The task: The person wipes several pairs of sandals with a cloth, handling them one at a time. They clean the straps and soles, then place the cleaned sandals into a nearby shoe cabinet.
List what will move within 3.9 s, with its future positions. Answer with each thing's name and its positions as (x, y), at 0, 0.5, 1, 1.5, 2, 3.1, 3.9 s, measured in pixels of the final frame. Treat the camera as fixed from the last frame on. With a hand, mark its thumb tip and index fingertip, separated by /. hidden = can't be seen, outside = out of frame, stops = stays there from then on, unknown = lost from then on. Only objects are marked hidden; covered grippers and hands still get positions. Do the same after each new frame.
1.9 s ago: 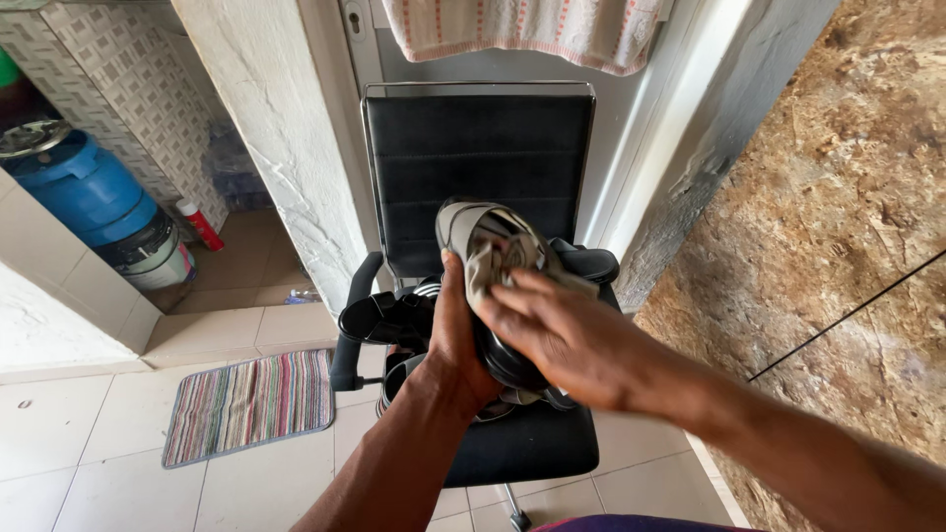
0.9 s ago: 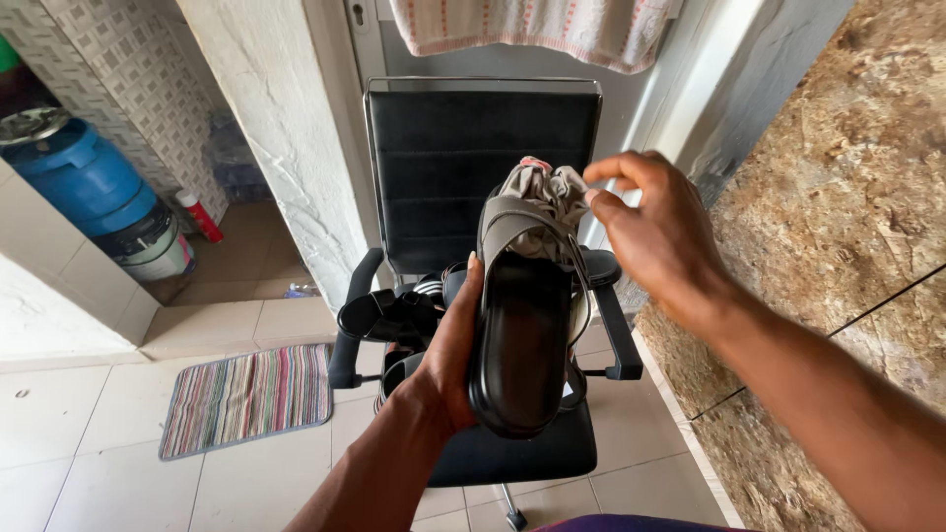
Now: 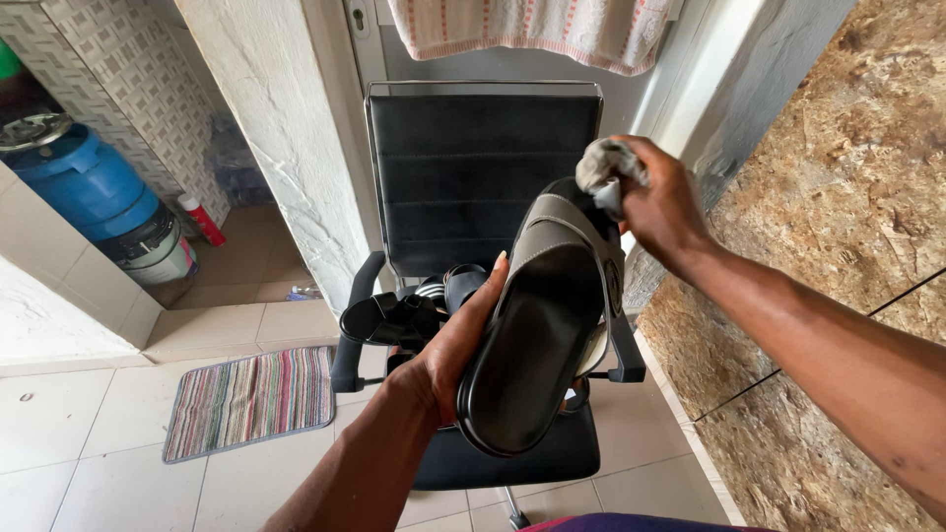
grey cross-strap sandal with black sole: (540, 318) (546, 311) (544, 321) (548, 324) (554, 315) (535, 293) (490, 228)
beige cleaning cloth: (606, 170) (572, 178) (559, 208) (571, 198) (586, 182) (541, 221) (513, 269)
left hand: (495, 259)/(577, 306) (507, 258)/(557, 300) (514, 263)/(546, 308) (529, 264)/(557, 333) (531, 264)/(554, 321) (509, 248)/(564, 279) (460, 242)/(507, 262)
right hand: (623, 187)/(602, 149) (556, 191)/(561, 167) (575, 225)/(550, 226) (572, 218)/(565, 214) (581, 195)/(567, 188) (572, 250)/(540, 227) (532, 304)/(501, 283)

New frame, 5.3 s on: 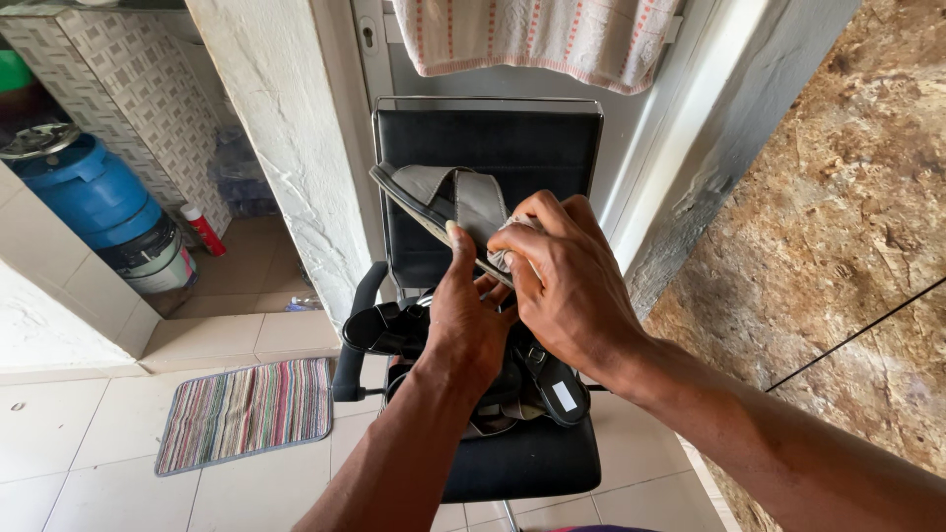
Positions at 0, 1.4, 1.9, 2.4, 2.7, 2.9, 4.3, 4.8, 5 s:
grey cross-strap sandal with black sole: (455, 219) (432, 209) (432, 218) (455, 232) (445, 233) (441, 241) (473, 249) (484, 247) (489, 254)
beige cleaning cloth: (511, 245) (521, 252) (514, 271) (573, 265) (496, 277) (511, 284) (525, 272) (558, 266) (557, 279)
left hand: (450, 232)/(482, 257) (412, 224)/(450, 248) (397, 224)/(471, 239) (397, 231)/(478, 226) (404, 246)/(476, 232) (401, 250)/(467, 226) (421, 248)/(492, 240) (426, 253)/(486, 242) (426, 250)/(479, 243)
right hand: (514, 259)/(497, 250) (523, 275)/(506, 269) (527, 303)/(505, 294) (576, 289)/(562, 283) (506, 309)/(481, 302) (526, 315)/(507, 310) (535, 282)/(506, 266) (530, 243)/(544, 224) (535, 267)/(552, 236)

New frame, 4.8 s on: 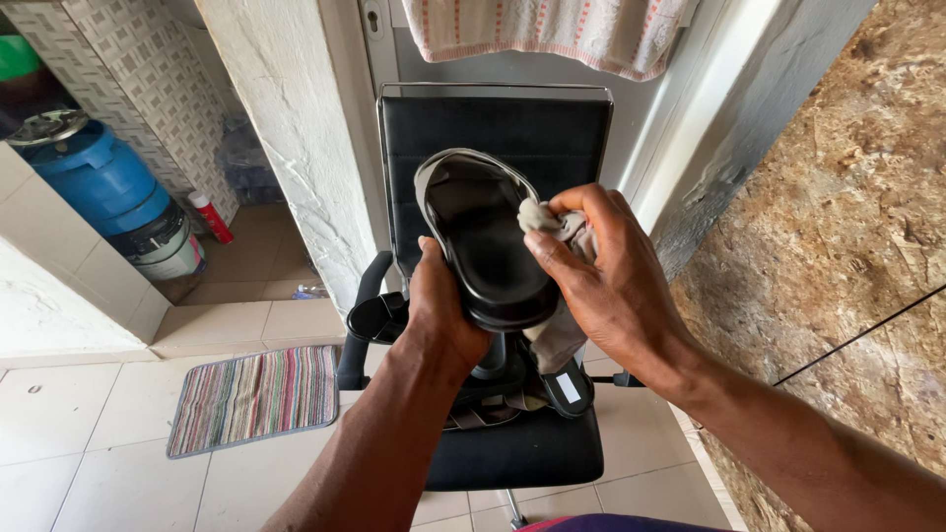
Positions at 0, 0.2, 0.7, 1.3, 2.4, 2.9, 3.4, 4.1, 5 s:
grey cross-strap sandal with black sole: (485, 239) (490, 246) (490, 231) (495, 224) (507, 246) (509, 238) (507, 247) (513, 216) (507, 220)
beige cleaning cloth: (559, 259) (558, 271) (532, 276) (485, 288) (547, 222) (543, 215) (550, 171) (517, 254) (479, 275)
left hand: (426, 245)/(486, 234) (426, 242)/(480, 235) (467, 230)/(497, 232) (471, 224)/(510, 233) (480, 244)/(509, 251) (477, 244)/(507, 249) (480, 248)/(512, 257) (469, 241)/(503, 236) (459, 260)/(494, 255)
right hand: (530, 235)/(544, 216) (535, 259)/(553, 228) (514, 267)/(512, 253) (495, 327)/(488, 308) (542, 222)/(539, 210) (550, 238)/(544, 221) (557, 201)/(549, 188) (532, 282)/(516, 266) (505, 311)/(484, 301)

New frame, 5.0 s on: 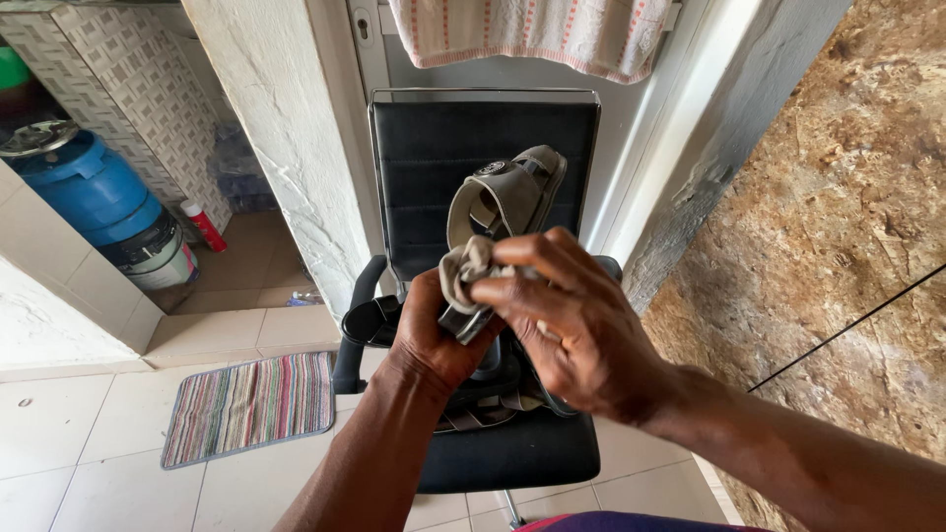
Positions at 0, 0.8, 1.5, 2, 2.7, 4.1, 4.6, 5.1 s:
grey cross-strap sandal with black sole: (503, 222) (499, 269) (493, 225) (473, 194) (463, 218) (440, 235) (430, 227) (423, 230)
beige cleaning cloth: (476, 273) (611, 230) (618, 245) (609, 236) (490, 225) (525, 282) (464, 268) (513, 282)
left hand: (456, 261)/(491, 256) (466, 269)/(498, 285) (427, 246)/(468, 239) (478, 219)/(452, 202) (448, 217)/(477, 228) (377, 226)/(439, 254) (372, 228)/(446, 218) (366, 244)/(421, 207)
right hand: (501, 308)/(481, 298) (593, 200)/(575, 186) (620, 201)/(616, 208) (617, 193)/(599, 216) (506, 253)/(484, 230) (561, 305)/(517, 292) (501, 287)/(459, 269) (529, 278)/(518, 262)

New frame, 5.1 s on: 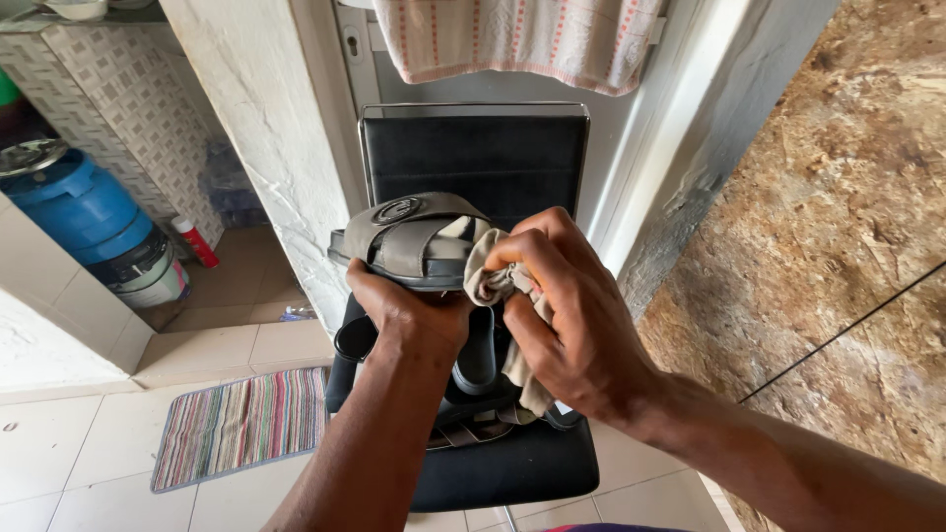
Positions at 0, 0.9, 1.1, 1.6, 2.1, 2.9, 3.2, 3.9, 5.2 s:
grey cross-strap sandal with black sole: (417, 241) (423, 248) (433, 252) (447, 254) (456, 256) (480, 274) (486, 284) (508, 238) (606, 278)
beige cleaning cloth: (506, 293) (498, 288) (506, 284) (520, 256) (467, 264) (534, 256) (574, 275) (575, 297) (752, 270)
left hand: (360, 256)/(415, 218) (359, 256)/(416, 232) (364, 253)/(420, 233) (385, 232)/(444, 221) (415, 248)/(488, 242) (404, 243)/(480, 241) (412, 257)/(487, 245) (462, 258)/(487, 270) (541, 259)/(645, 244)
right hand: (521, 288)/(510, 273) (521, 307)/(476, 277) (539, 309)/(491, 271) (517, 240)/(496, 221) (496, 277)/(476, 271) (557, 266)/(541, 256) (564, 233)/(545, 232) (571, 233)/(558, 240) (739, 284)/(718, 268)

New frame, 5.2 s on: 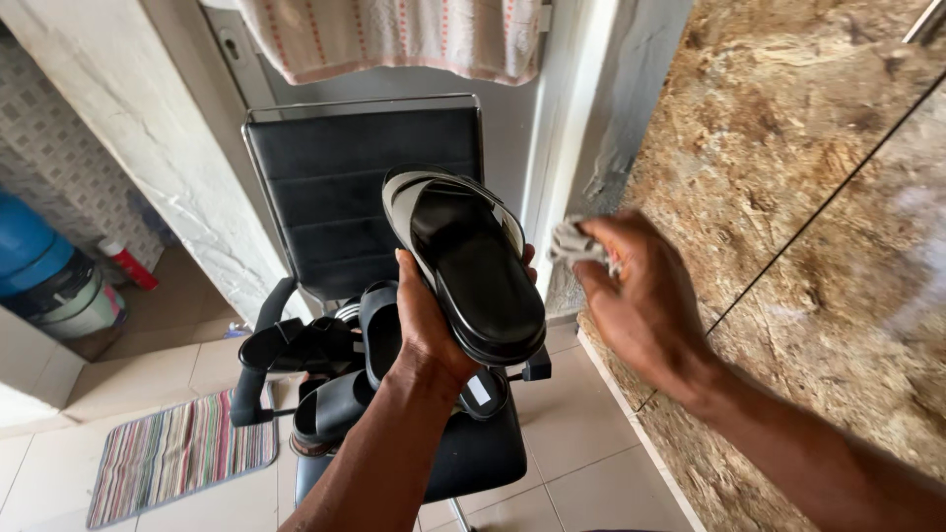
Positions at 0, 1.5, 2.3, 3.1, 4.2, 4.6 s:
grey cross-strap sandal with black sole: (464, 266) (640, 371) outside outside outside outside
beige cleaning cloth: (579, 245) outside outside outside outside outside
left hand: (397, 253)/(499, 228) (583, 298)/(684, 332) outside outside outside outside
right hand: (565, 261)/(554, 247) (705, 482)/(699, 505) outside outside outside outside

